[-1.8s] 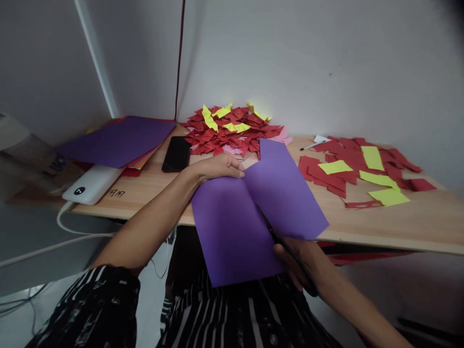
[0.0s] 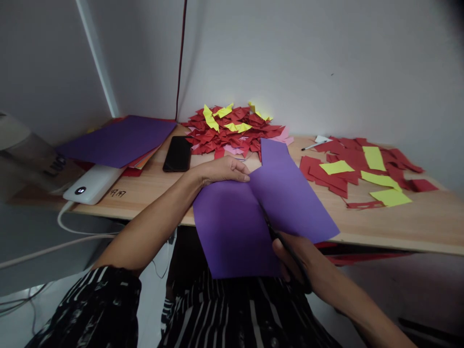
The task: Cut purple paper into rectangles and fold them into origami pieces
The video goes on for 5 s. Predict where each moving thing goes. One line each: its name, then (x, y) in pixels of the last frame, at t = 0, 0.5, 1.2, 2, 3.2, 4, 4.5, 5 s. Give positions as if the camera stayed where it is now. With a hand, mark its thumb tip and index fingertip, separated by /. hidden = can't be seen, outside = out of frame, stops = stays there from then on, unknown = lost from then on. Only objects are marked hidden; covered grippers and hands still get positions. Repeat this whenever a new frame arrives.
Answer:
black scissors: (281, 244) (279, 239) (276, 232) (274, 232) (272, 227) (271, 224) (270, 220) (271, 220)
right hand: (269, 239)/(282, 266) (266, 233)/(282, 265) (264, 230)/(278, 255) (264, 229)/(276, 257) (260, 227)/(273, 253) (262, 221)/(272, 250) (259, 220)/(270, 246) unknown

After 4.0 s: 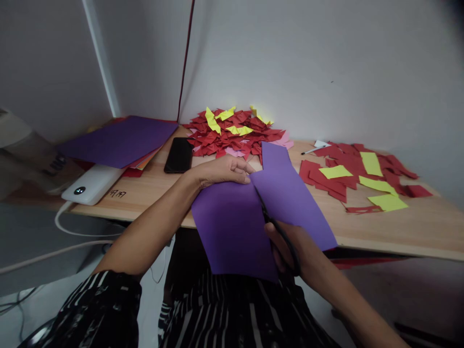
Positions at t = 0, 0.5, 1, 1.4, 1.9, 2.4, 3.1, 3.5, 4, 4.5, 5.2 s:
black scissors: (273, 227) (273, 223) (274, 223) (275, 223) (273, 219) (274, 219) (273, 216) (271, 209) (347, 194) (345, 196) (342, 198)
purple paper sheet: (232, 230) (232, 228) (236, 236) (236, 236) (236, 235) (237, 235) (236, 240) (236, 231) (231, 210) (235, 211) (238, 202)
long purple paper rectangle: (292, 207) (293, 206) (294, 209) (296, 205) (290, 208) (292, 209) (292, 209) (298, 220) stops
left hand: (252, 184)/(257, 180) (253, 186)/(260, 181) (253, 185)/(259, 180) (253, 185)/(260, 181) (253, 186)/(263, 180) (253, 187)/(262, 181) (253, 189)/(264, 183) (246, 179)/(256, 170) (239, 167)/(247, 160) (241, 164)/(248, 158) (238, 160)/(241, 154)

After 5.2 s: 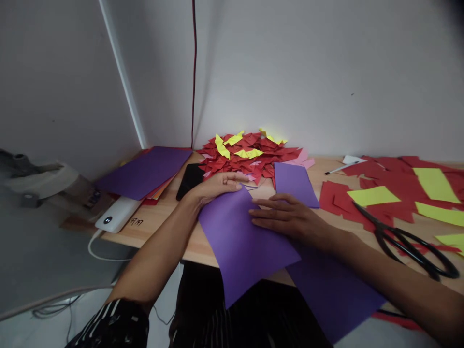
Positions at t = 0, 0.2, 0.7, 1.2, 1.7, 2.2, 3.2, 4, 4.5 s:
purple paper sheet: (245, 237) (247, 237) (244, 216) (246, 215) (249, 215) (253, 215) (264, 195) (268, 207) (260, 209)
left hand: (244, 190)/(250, 180) (239, 196)/(244, 176) (249, 194)/(249, 191) (249, 192)/(255, 194) (256, 198)/(258, 190) (257, 200)/(263, 178) (254, 191)/(253, 172) (259, 200)/(268, 183) (260, 203)/(266, 194)
right hand: (273, 227)/(251, 227) (275, 226)/(254, 225) (268, 206)/(271, 213) (268, 202)/(277, 209) (269, 199)/(274, 208) (273, 191)/(272, 191) (287, 180)/(290, 188) (282, 184)/(287, 195) (280, 188)/(272, 175)

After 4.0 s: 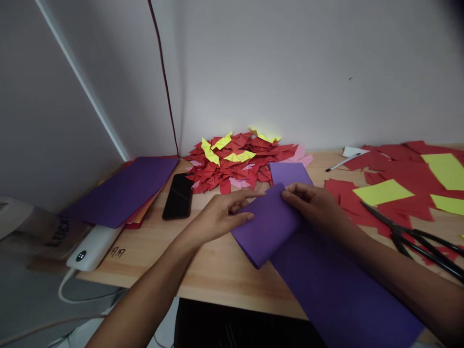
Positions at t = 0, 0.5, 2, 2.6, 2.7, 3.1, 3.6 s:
purple paper sheet: (267, 223) (258, 224) (224, 183) (259, 245) (258, 247) (254, 247) (252, 243)
long purple paper rectangle: (336, 283) (336, 283) (295, 277) (342, 317) (340, 318) (332, 279) (320, 295)
left hand: (256, 217)/(264, 195) (258, 218)/(263, 204) (221, 185)/(217, 169) (249, 242)/(250, 222) (248, 245)/(251, 226) (245, 243)/(250, 227) (246, 242)/(247, 225)
right hand: (280, 193)/(287, 204) (278, 198)/(268, 183) (262, 275)/(246, 235) (286, 234)/(272, 200) (278, 258)/(267, 212) (283, 316)/(279, 257) (263, 253)/(254, 222)

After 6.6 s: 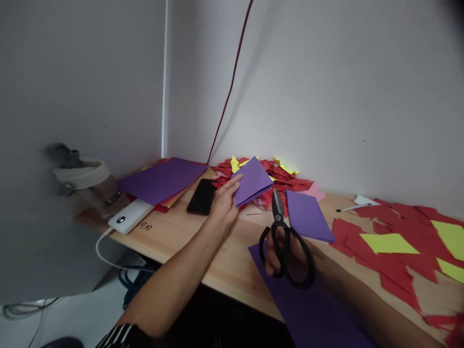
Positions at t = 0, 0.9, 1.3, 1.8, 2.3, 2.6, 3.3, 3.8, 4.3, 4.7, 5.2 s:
black scissors: (283, 237) (289, 242) (293, 241) (298, 234) (308, 233) (310, 233) (306, 233) (307, 233) (304, 232) (308, 234) (309, 232)
purple paper sheet: (252, 182) (248, 180) (250, 180) (254, 179) (258, 181) (258, 181) (256, 180) (265, 187) (264, 187) (266, 188) (268, 189)
left hand: (243, 184)/(244, 175) (239, 182)/(239, 173) (241, 182)/(241, 174) (246, 183)/(244, 175) (251, 186)/(250, 180) (252, 186)/(250, 180) (249, 185)/(247, 179) (257, 190)/(255, 185) (257, 191)/(255, 185) (258, 191)/(257, 186) (261, 193)/(260, 189)
right hand: (291, 241)/(269, 246) (292, 241)/(267, 247) (304, 230)/(269, 250) (313, 227)/(275, 243) (328, 221)/(282, 241) (325, 220)/(283, 243) (306, 220)/(279, 241) (317, 221)/(279, 238) (302, 219)/(280, 240) (314, 221)/(278, 237) (311, 220)/(278, 233)

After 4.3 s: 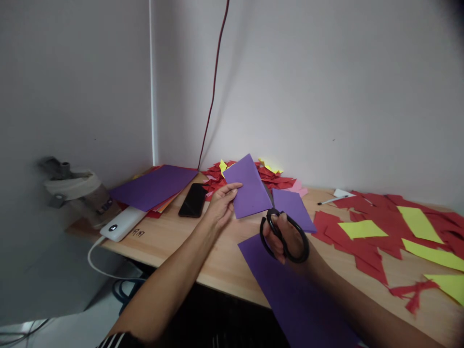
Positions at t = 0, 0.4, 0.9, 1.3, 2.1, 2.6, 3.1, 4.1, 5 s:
black scissors: (278, 222) (279, 223) (281, 221) (281, 221) (279, 221) (282, 217) (282, 218) (289, 212) hidden
purple paper sheet: (247, 187) (249, 188) (251, 188) (249, 188) (247, 185) (249, 187) (248, 188) (254, 187) (257, 190)
left hand: (241, 191)/(239, 186) (242, 191)/(241, 186) (244, 192)/(244, 188) (243, 191)/(243, 188) (240, 190)/(240, 187) (242, 191)/(242, 187) (239, 190)/(241, 188) (246, 192)/(245, 180) (251, 197)/(250, 183)
right hand: (278, 212)/(262, 234) (286, 212)/(260, 230) (284, 211)/(260, 227) (282, 212)/(265, 232) (278, 218)/(255, 224) (281, 211)/(258, 226) (278, 210)/(263, 229) (289, 205)/(265, 221) unknown

